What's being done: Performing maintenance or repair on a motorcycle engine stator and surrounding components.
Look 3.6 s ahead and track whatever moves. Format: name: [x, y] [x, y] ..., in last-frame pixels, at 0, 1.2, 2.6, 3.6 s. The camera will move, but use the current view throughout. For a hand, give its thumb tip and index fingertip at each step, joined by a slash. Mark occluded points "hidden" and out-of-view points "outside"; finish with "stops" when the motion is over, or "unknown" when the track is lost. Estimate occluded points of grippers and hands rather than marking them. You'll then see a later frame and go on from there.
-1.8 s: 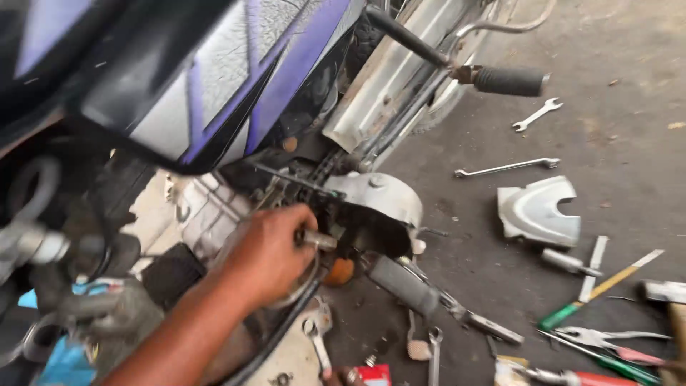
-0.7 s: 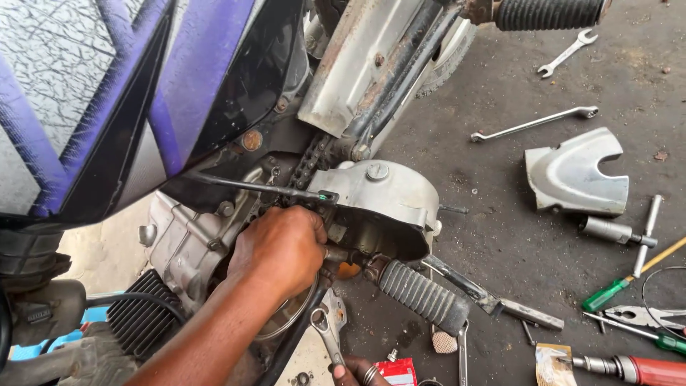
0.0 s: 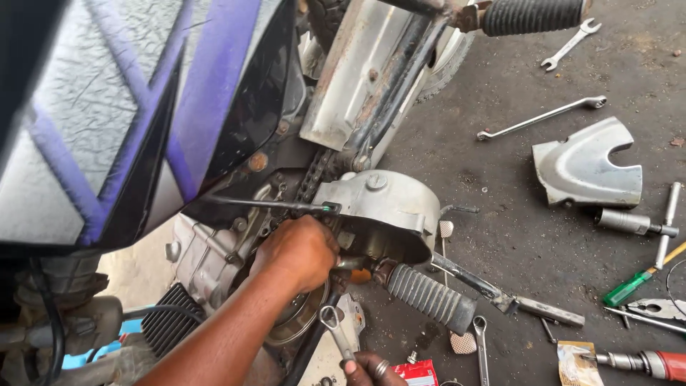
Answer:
silver ring spanner: [344, 345] [329, 316] [312, 331] [361, 316]
shiny steel socket tool: [345, 263] [344, 260] [361, 255] [358, 250]
left hand: [326, 255]/[332, 250] [335, 252]/[336, 251] [354, 251]/[349, 248] [345, 243]/[347, 240]
right hand: [352, 358]/[350, 361] [331, 313]/[336, 313] [324, 323]/[325, 333] [343, 306]/[352, 312]

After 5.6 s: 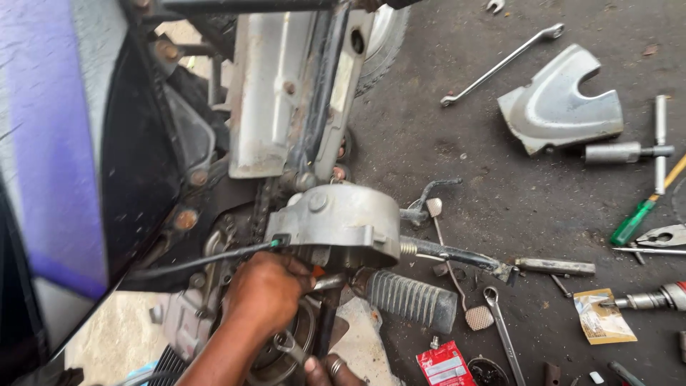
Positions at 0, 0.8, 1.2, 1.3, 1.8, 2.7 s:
silver ring spanner: [305, 360] [306, 360] [330, 345] [332, 330] [332, 336] [331, 340]
right hand: [316, 359]/[318, 375] [305, 353]/[309, 366] [302, 354]/[322, 345] [304, 346]/[334, 339] [304, 343]/[331, 334] [307, 342]/[329, 324]

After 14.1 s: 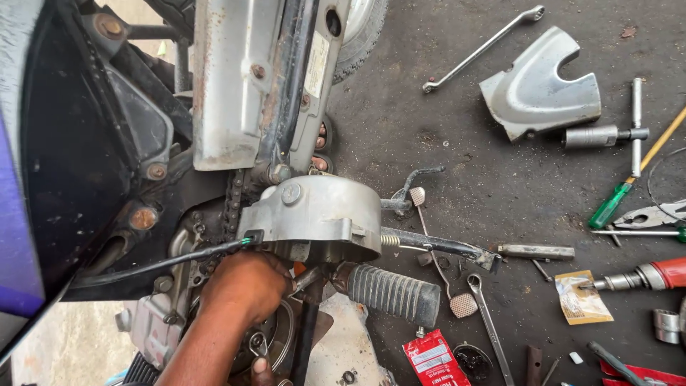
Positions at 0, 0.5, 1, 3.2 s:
shiny steel socket tool: [304, 280] [291, 298] [289, 285] [301, 277]
left hand: [279, 282]/[286, 275] [274, 288]/[267, 290] [272, 290]/[271, 280] [270, 280]/[281, 275]

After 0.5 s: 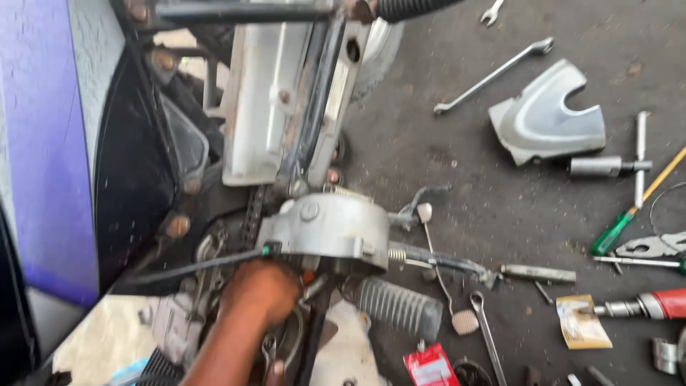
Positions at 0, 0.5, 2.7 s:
shiny steel socket tool: [313, 287] [314, 274] [324, 268]
left hand: [298, 276]/[291, 278] [298, 277]/[297, 268] [296, 268]/[305, 264]

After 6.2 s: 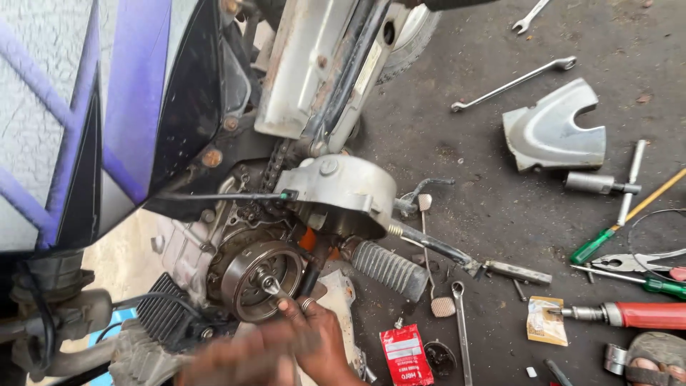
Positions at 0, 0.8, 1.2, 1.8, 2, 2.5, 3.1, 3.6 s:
silver ring spanner: [289, 303] [307, 307] [298, 309] [300, 302] [300, 294] [300, 288] [301, 292] [306, 302]
rusty brown metal bar: [273, 338] [328, 226] [315, 224] [302, 225] [297, 231] [282, 246] [277, 249] [291, 256]
left hand: outside/[233, 366] [302, 243]/[303, 224] [301, 239]/[295, 229] [284, 223]/[289, 225] [286, 222]/[289, 229] [280, 232]/[289, 229] [286, 232]/[296, 231] [287, 241]/[295, 237]
right hand: [285, 305]/[294, 325] [292, 304]/[291, 303] [288, 306]/[289, 306] [290, 298]/[299, 307] [289, 294]/[304, 301] [285, 295]/[303, 291] [286, 295]/[302, 300] [291, 304]/[301, 315]

